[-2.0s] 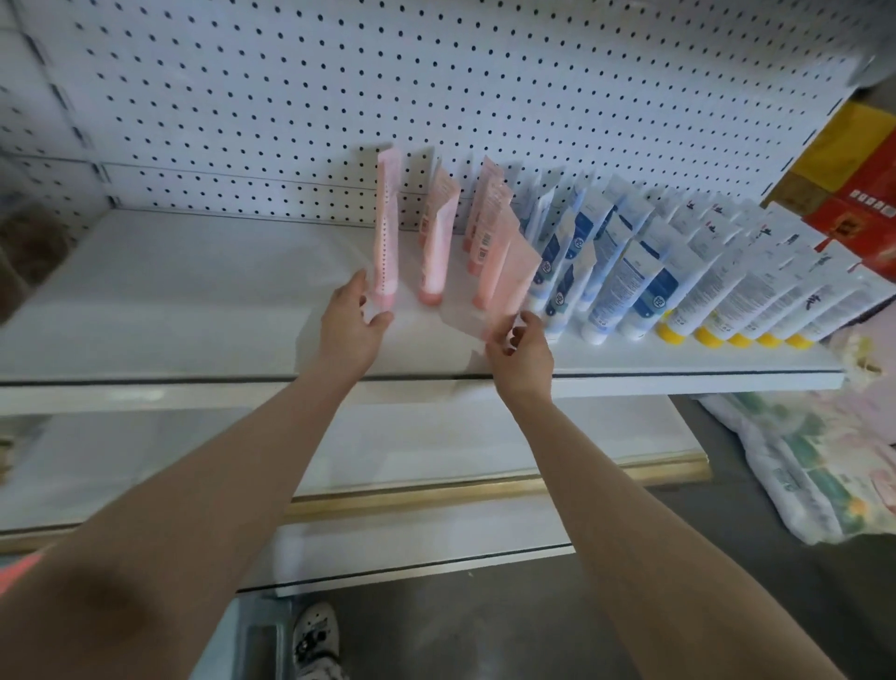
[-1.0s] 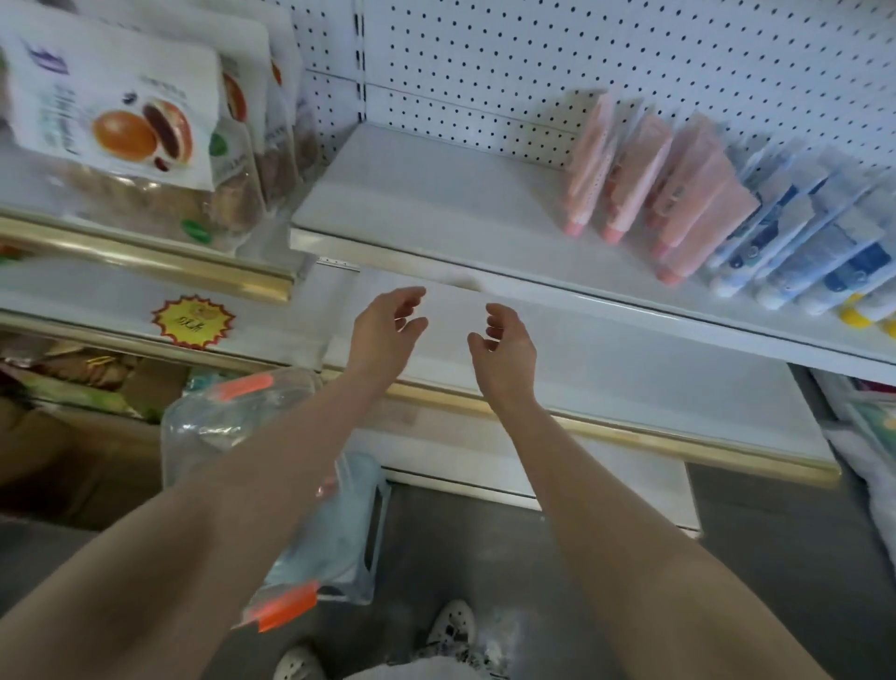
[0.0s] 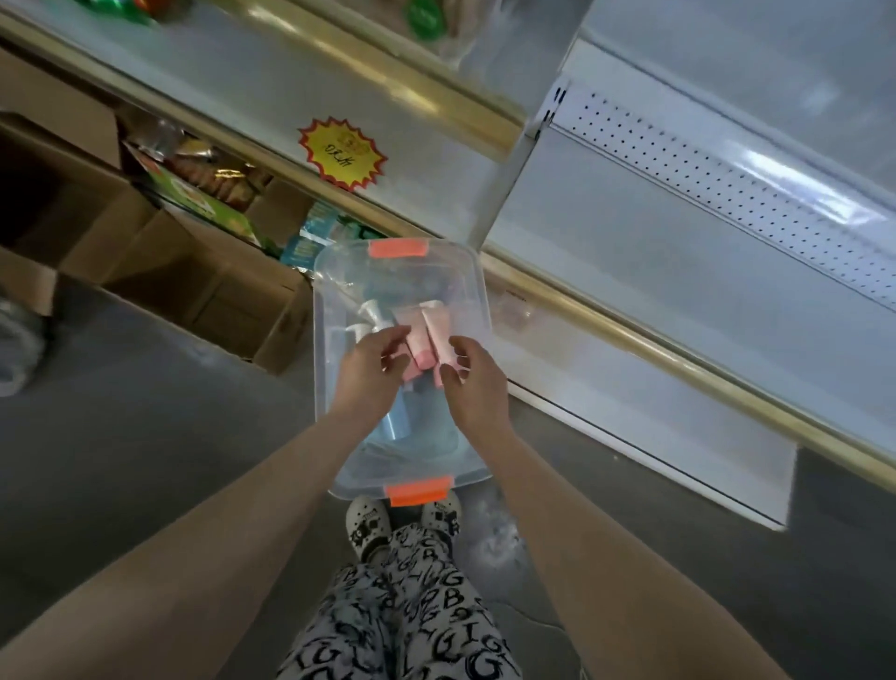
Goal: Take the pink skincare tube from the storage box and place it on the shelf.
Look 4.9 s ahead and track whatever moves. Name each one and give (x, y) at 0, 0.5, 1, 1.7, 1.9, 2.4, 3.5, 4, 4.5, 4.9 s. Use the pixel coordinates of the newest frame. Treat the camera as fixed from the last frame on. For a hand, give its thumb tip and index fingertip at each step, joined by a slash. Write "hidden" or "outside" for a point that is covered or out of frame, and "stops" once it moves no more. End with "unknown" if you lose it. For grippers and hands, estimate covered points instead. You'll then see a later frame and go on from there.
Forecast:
pink skincare tube: (416, 336) (416, 336) (416, 336) (406, 328) (390, 321) (383, 322) (410, 311) (491, 274) (764, 206) outside
pink skincare tube: (440, 334) (440, 334) (440, 334) (420, 344) (409, 327) (403, 328) (443, 316) (552, 280) (859, 234) outside
left hand: (402, 357)/(407, 331) (396, 364)/(396, 340) (404, 356)/(410, 332) (405, 342)/(399, 328) (391, 338)/(387, 326) (383, 335)/(380, 324) (412, 334)/(403, 311) (489, 311)/(478, 266) (737, 249)/(730, 195) outside
right hand: (445, 363)/(448, 342) (438, 361)/(442, 341) (427, 365)/(436, 332) (422, 343)/(412, 337) (415, 340)/(415, 328) (397, 343)/(411, 321) (437, 351)/(454, 337) (528, 319)/(553, 298) (793, 280)/(828, 248) outside

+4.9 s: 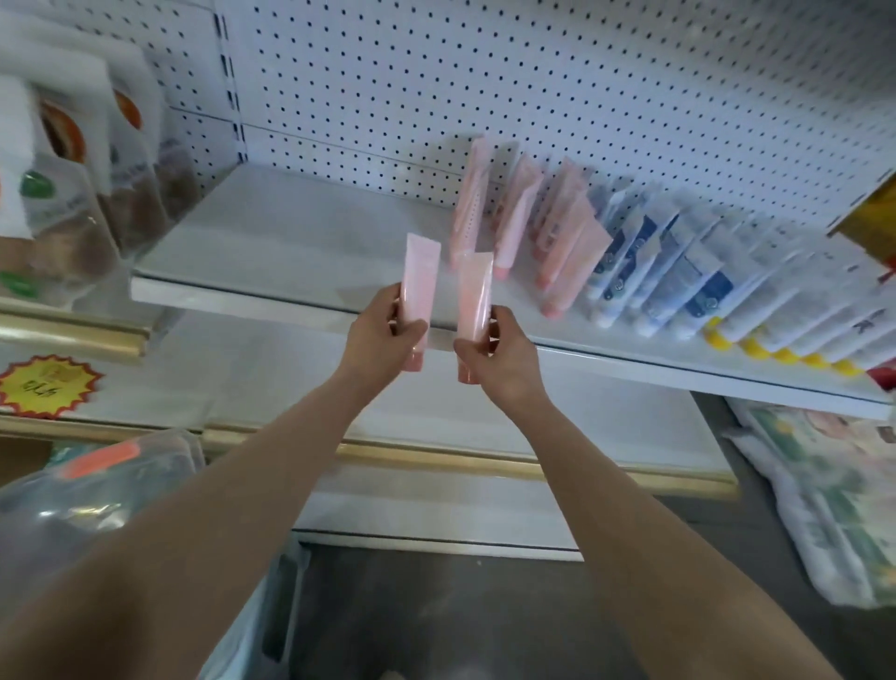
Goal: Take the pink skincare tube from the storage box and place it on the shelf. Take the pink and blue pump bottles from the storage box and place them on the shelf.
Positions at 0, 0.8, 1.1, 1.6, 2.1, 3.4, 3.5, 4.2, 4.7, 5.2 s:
pink skincare tube: (419, 294) (487, 240) (477, 236) (473, 248) stops
pink skincare tube: (475, 308) (541, 248) (535, 250) stops
pink pump bottle: (21, 542) (21, 542) (21, 542) (21, 542) (21, 542) (21, 542) (21, 542) (21, 542) (63, 544) (89, 540)
pink pump bottle: (193, 551) (193, 551) (193, 551) (193, 551) (193, 551) (193, 551) (193, 551) (193, 551) (176, 538) (183, 537)
left hand: (417, 326)/(413, 292) (487, 275)/(480, 230) (484, 272)/(474, 229) (476, 284)/(464, 241) (446, 307)/(436, 268) (74, 565)/(83, 533) (74, 574)/(85, 541) (119, 567)/(119, 542) (143, 564)/(134, 555) (156, 537)/(142, 551)
right hand: (463, 343)/(477, 320) (524, 280)/(543, 258) (506, 278)/(532, 260) (512, 295)/(538, 270) (505, 322)/(520, 298) (140, 550)/(141, 532) (139, 558)/(140, 542) (166, 572)/(184, 542) (180, 554)/(189, 521) (176, 536)/(199, 511)

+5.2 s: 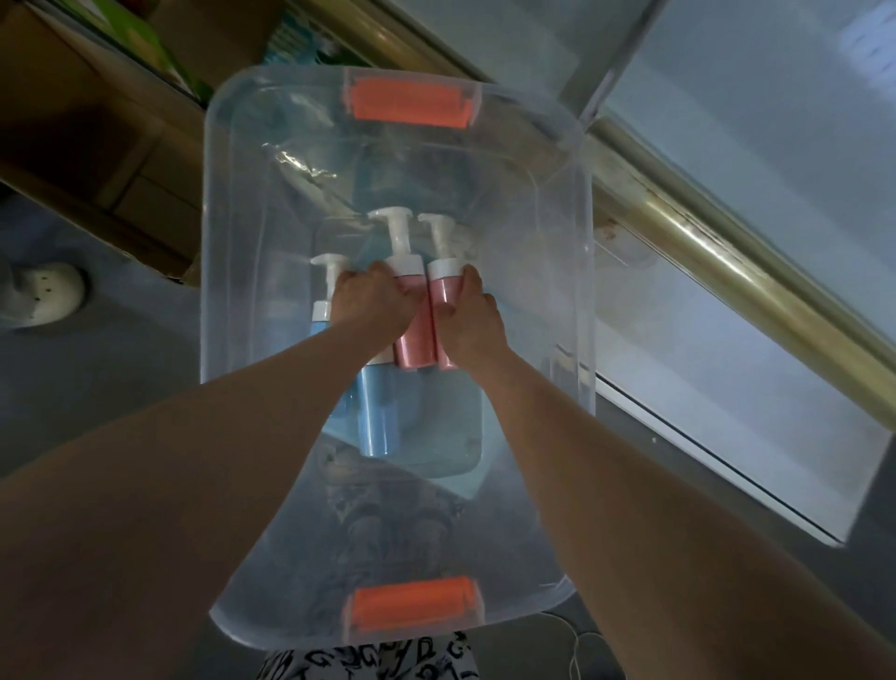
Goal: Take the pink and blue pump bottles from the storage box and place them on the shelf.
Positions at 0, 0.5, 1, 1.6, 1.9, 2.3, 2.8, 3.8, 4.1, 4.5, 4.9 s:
pink pump bottle: (410, 301) (399, 309) (404, 393) hidden hidden hidden hidden hidden hidden hidden hidden
pink pump bottle: (447, 299) (451, 313) (500, 387) hidden hidden hidden hidden hidden hidden hidden hidden
left hand: (415, 281)/(387, 285) (405, 284)/(402, 276) (444, 373)/(424, 333) unknown
right hand: (440, 295)/(467, 266) (438, 300)/(444, 280) (439, 410)/(471, 343) unknown

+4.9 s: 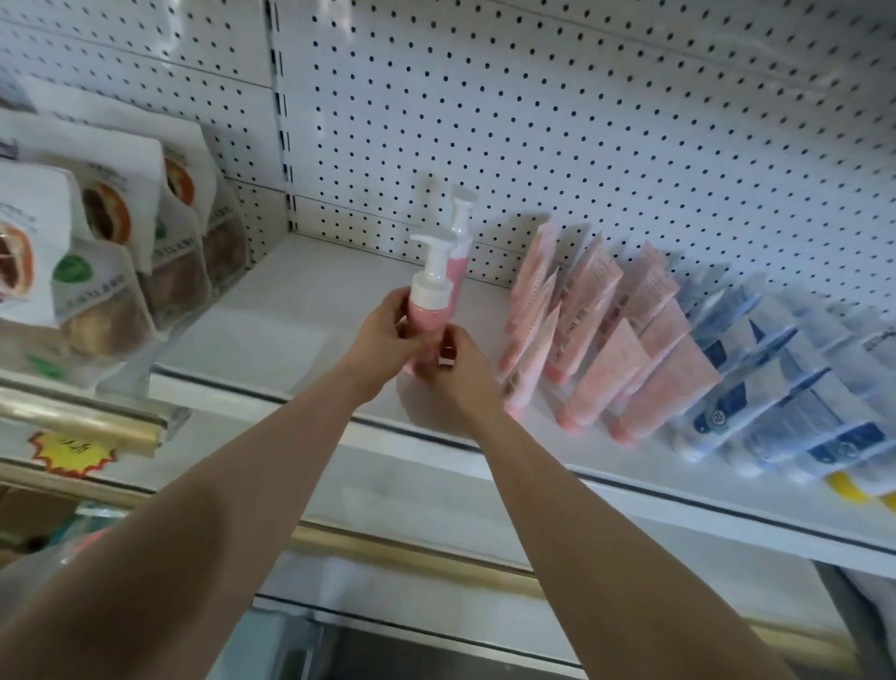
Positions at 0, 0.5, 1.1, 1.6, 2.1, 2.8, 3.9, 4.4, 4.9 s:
pink pump bottle: (430, 306) (429, 320) (443, 319) stops
left hand: (438, 343)/(426, 300) (438, 372)/(421, 324) (325, 438)/(323, 386) (114, 571)/(126, 504) outside/(36, 650) outside outside outside outside/(55, 677)
right hand: (424, 358)/(427, 341) (432, 365)/(446, 342) (389, 436)/(378, 413) (185, 557)/(183, 527) outside/(90, 673) outside outside outside outside/(135, 673)

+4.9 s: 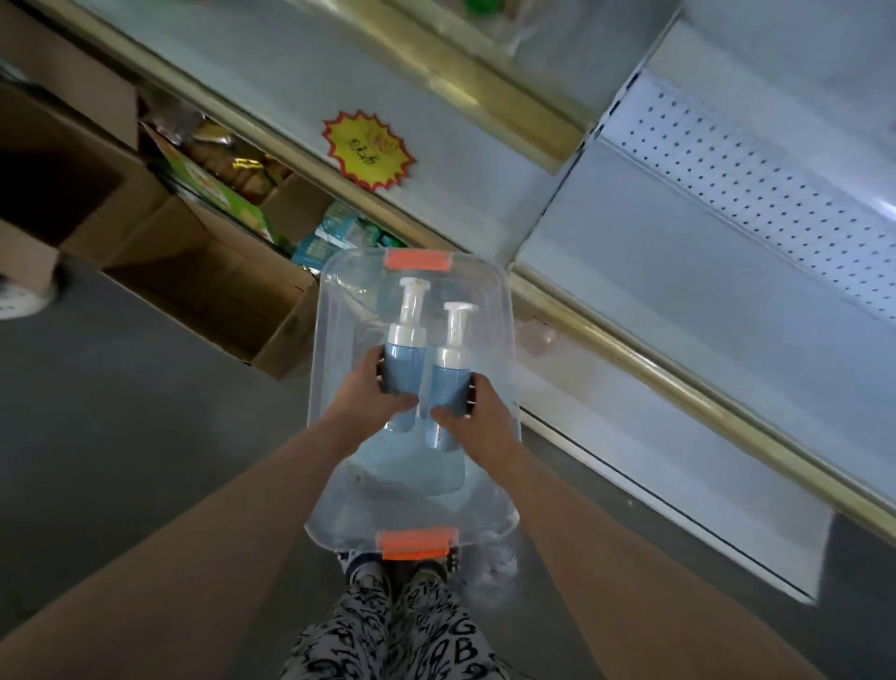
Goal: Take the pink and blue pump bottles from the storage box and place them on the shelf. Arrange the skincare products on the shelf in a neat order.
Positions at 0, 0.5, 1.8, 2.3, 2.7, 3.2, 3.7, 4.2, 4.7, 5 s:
blue pump bottle: (405, 360) (491, 241) outside outside outside outside outside stops
blue pump bottle: (449, 381) (586, 276) outside outside outside stops
left hand: (416, 401)/(397, 353) (490, 311)/(474, 221) outside outside outside outside outside outside outside unknown
right hand: (432, 409)/(455, 378) (528, 314)/(573, 265) outside outside outside outside outside outside outside outside

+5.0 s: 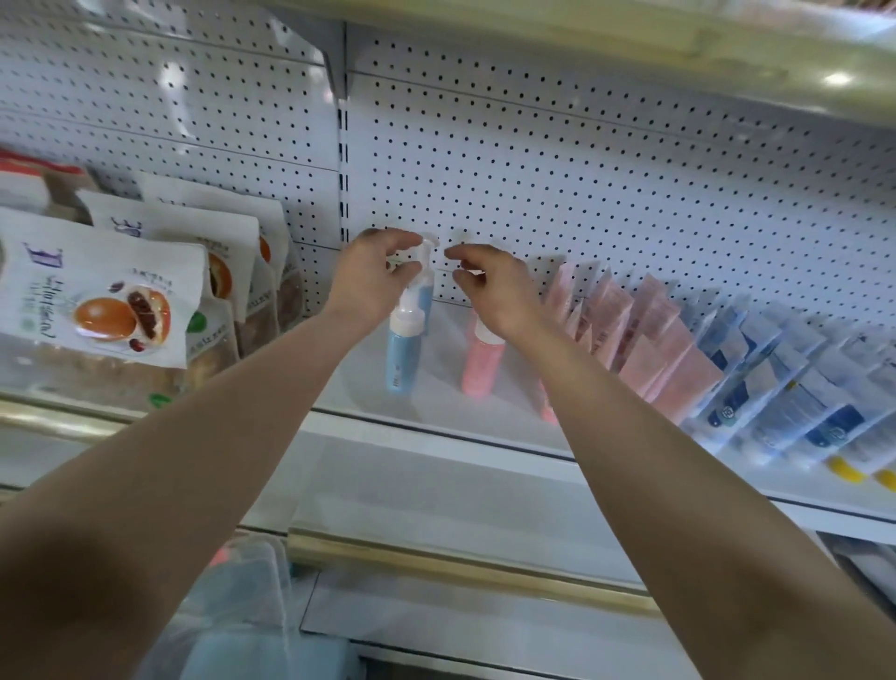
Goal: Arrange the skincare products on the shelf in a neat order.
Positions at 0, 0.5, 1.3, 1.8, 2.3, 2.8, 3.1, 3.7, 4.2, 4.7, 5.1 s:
left hand: (410, 263)/(417, 239) (415, 287)/(404, 264) (370, 282)/(395, 262) (401, 234)/(427, 215) (431, 223)/(442, 217) (413, 233)/(415, 220) (416, 236)/(418, 224) (419, 234)/(421, 225) (426, 223)/(435, 218) (485, 246)/(494, 241) (489, 252)/(501, 241)
right hand: (463, 273)/(448, 255) (422, 283)/(410, 272) (405, 285)/(411, 273) (469, 231)/(460, 223) (499, 230)/(489, 219) (460, 237)/(444, 224) (443, 238)/(426, 224) (425, 234)/(429, 228) (473, 234)/(465, 224) (501, 247)/(490, 245) (501, 248)/(497, 238)

